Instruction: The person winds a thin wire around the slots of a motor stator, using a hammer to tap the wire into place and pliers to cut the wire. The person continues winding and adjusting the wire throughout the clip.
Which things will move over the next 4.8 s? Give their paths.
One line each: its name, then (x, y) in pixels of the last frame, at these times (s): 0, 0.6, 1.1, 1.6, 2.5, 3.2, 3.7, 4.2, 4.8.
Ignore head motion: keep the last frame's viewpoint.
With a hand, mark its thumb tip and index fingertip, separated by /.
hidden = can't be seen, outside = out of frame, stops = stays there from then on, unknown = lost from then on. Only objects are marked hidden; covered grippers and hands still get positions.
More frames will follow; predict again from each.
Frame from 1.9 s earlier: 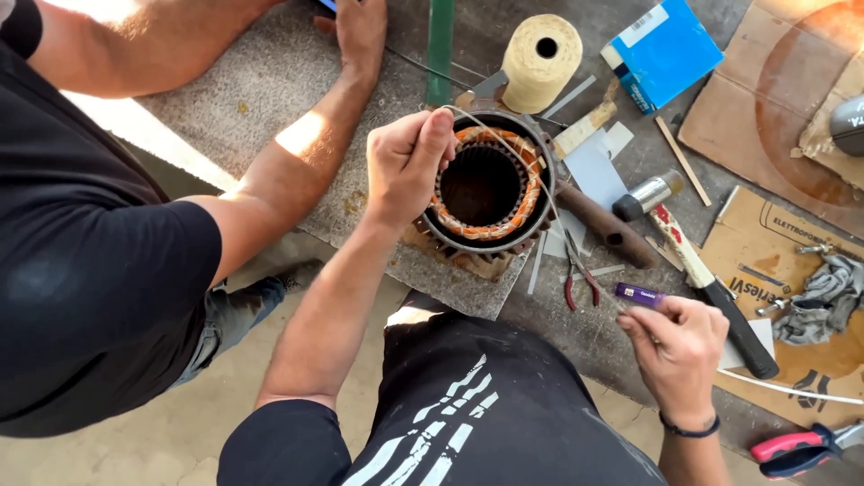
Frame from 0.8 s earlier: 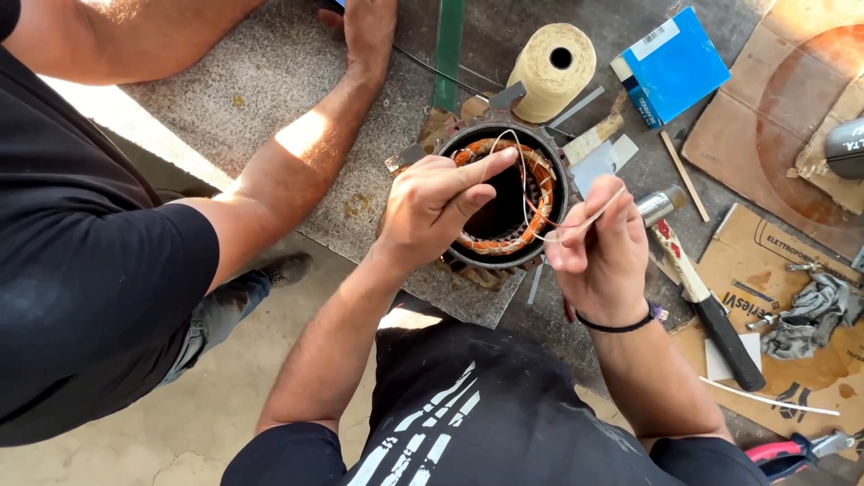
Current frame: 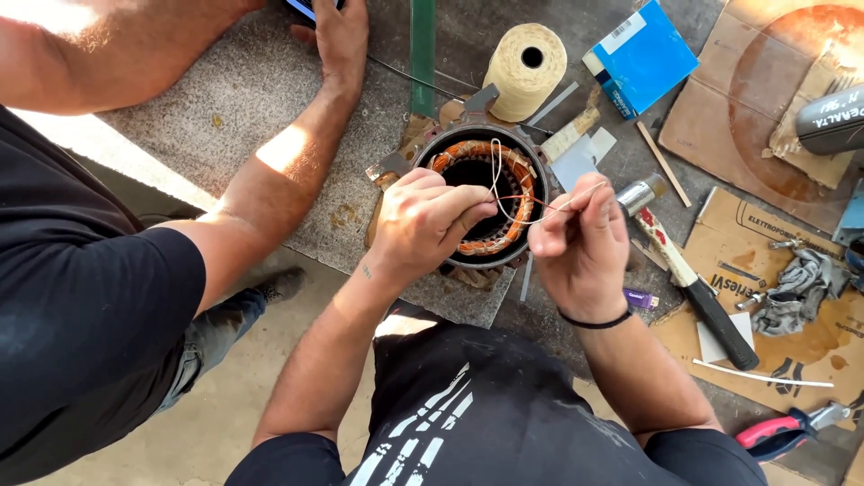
white lacing string: (495, 169) (481, 156) (464, 152) (457, 150) (467, 152) (482, 170) (482, 166) (501, 176) (465, 170)
thin copper wire needle: (520, 198) (499, 205) (499, 195) (496, 193) (502, 188) (510, 183) (515, 191) (534, 127) (481, 104)
left hand: (492, 208)/(492, 202) (490, 211)/(490, 207) (482, 194)/(486, 192) (476, 191)/(476, 206) (483, 193)/(451, 227) (472, 194)/(442, 225) (471, 199)/(442, 229) (498, 227)/(461, 246) (481, 227)/(442, 243)
right hand: (612, 194)/(583, 209) (512, 193)/(508, 201) (531, 183)/(514, 196) (510, 196)/(511, 188) (525, 177)/(524, 176) (548, 214)/(574, 198) (560, 200)/(586, 216) (584, 152)/(611, 173) (518, 129)/(535, 151)

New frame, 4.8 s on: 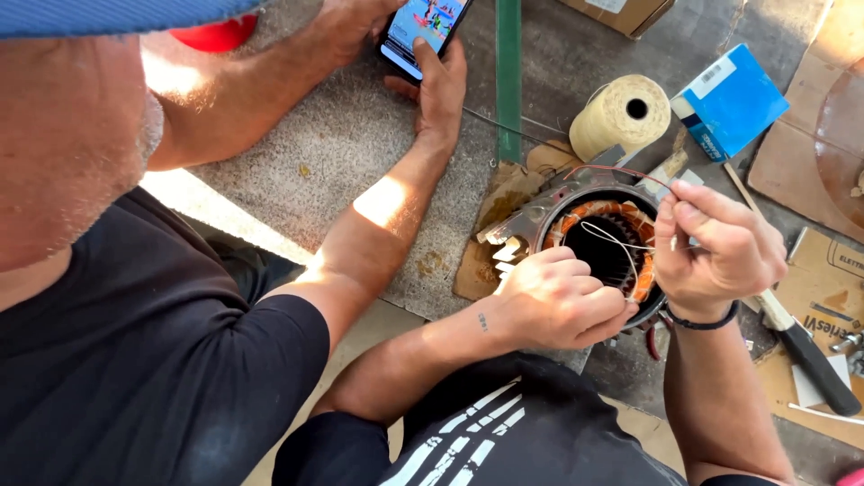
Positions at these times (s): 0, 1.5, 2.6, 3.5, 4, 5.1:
white lacing string: (607, 238) (608, 240) (607, 241) (615, 246) (612, 251) (584, 252)
thin copper wire needle: (621, 170) (630, 188) (629, 190) (614, 210) (593, 212) (557, 212)
left hand: (638, 302)/(585, 313) (624, 310)/(574, 317) stops
right hand: (668, 198)/(684, 220) (669, 213)/(692, 230) (667, 222)/(684, 237) (651, 243)/(652, 265) (637, 235)/(624, 242) (575, 196)/(566, 205)

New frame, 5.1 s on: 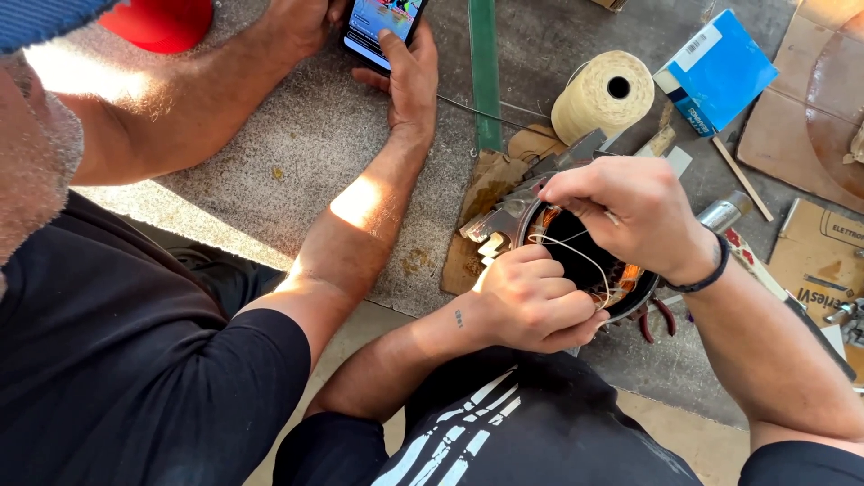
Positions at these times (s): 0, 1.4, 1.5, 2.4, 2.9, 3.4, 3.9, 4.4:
white lacing string: (567, 246) (546, 239) (543, 242) (572, 274) (513, 250) (508, 290) (726, 338) (703, 333)
thin copper wire needle: (537, 205) hidden hidden (584, 211) (532, 192) (616, 281) (790, 411) (792, 428)
left hand: (603, 308)/(569, 314) (607, 316)/(558, 321) (610, 321)/(566, 324) (642, 340)/(612, 336) (605, 335)/(588, 332) (603, 312)/(597, 322) (631, 277)/(610, 276) (558, 248)/(554, 290)
right hand: (555, 187)/(546, 197) (564, 193)/(547, 206) (544, 204)/(536, 208) (590, 215)/(582, 160) (567, 230)/(570, 234) (664, 322)/(677, 311) outside/(842, 481) outside

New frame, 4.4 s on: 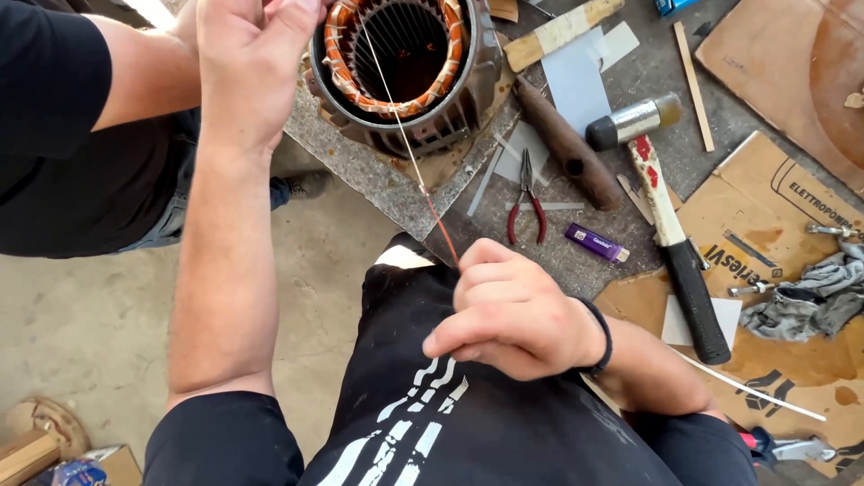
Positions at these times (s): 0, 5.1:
white lacing string: (391, 101) (521, 111)
thin copper wire needle: (444, 232) (693, 179)
left hand: outside/(281, 29) (379, 54)/(346, 80)
right hand: (459, 356)/(431, 342) (682, 262)/(726, 196)

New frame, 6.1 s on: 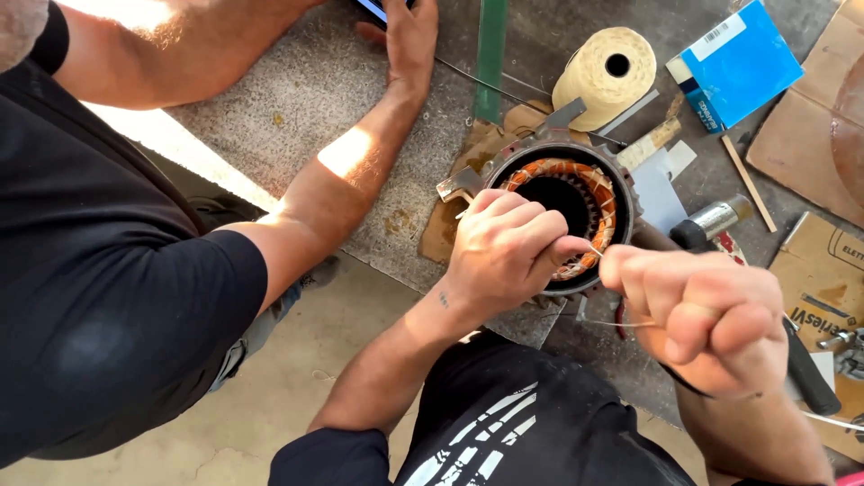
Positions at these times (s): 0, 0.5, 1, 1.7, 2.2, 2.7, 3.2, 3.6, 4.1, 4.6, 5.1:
white lacing string: (598, 252) (612, 273) (613, 266) (621, 289) (615, 216) (572, 198) (638, 289) (648, 265) (533, 192) (542, 202) (543, 211)
thin copper wire needle: hidden hidden hidden hidden hidden hidden hidden (766, 233) (563, 157) (553, 201) (542, 216)
left hand: (588, 242)/(541, 249) (603, 258)/(536, 253) (604, 252)/(535, 256) (557, 234)/(506, 263) (560, 241)/(526, 263) (514, 234)/(525, 262) (504, 275)/(504, 279) (502, 267)/(509, 279) (508, 274)/(512, 273) (499, 285)/(499, 280) (496, 283)/(497, 281)
right hand: (745, 324)/(676, 357) (664, 385)/(632, 387) (680, 386)/(639, 387) (697, 362)/(697, 362) (770, 373)/(758, 357) (650, 302)/(652, 284) (782, 294)/(786, 294) (842, 297)/(822, 282) (582, 214)/(579, 204) (558, 257)/(564, 259) (569, 274)/(568, 268)

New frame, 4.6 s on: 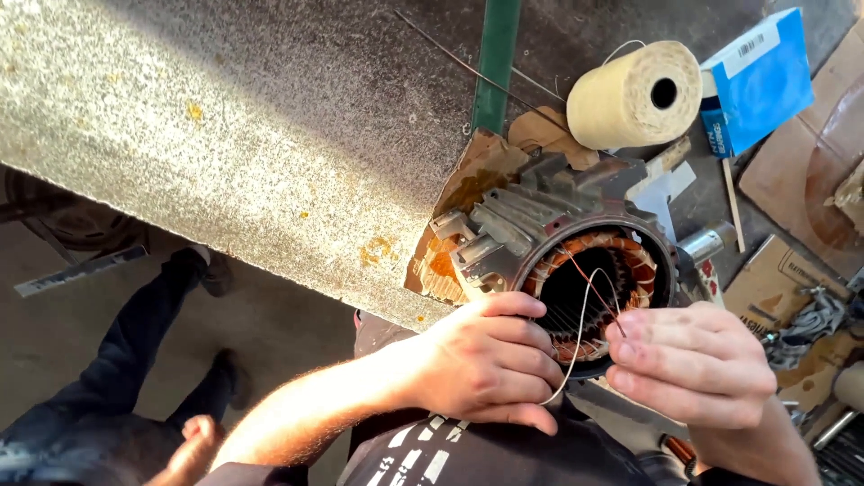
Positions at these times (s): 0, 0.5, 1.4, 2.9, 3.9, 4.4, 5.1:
white lacing string: (587, 297) (587, 309) (586, 312) (607, 353) (593, 338) (582, 338) (548, 345)
thin copper wire needle: (594, 288) (578, 301) (595, 280) hidden (612, 310) hidden hidden
left hand: (557, 433)/(539, 396) (553, 429)/(535, 395) (584, 428)/(552, 394) (599, 421)/(582, 399) (613, 416)/(613, 393) (621, 427)/(613, 396) (613, 424)/(605, 401)
right hand: (599, 358)/(613, 374) (614, 384)/(617, 383) (620, 340)/(611, 342) (724, 354)/(681, 328) (678, 341)/(640, 324) (639, 298)/(621, 297) (542, 255)/(543, 258)

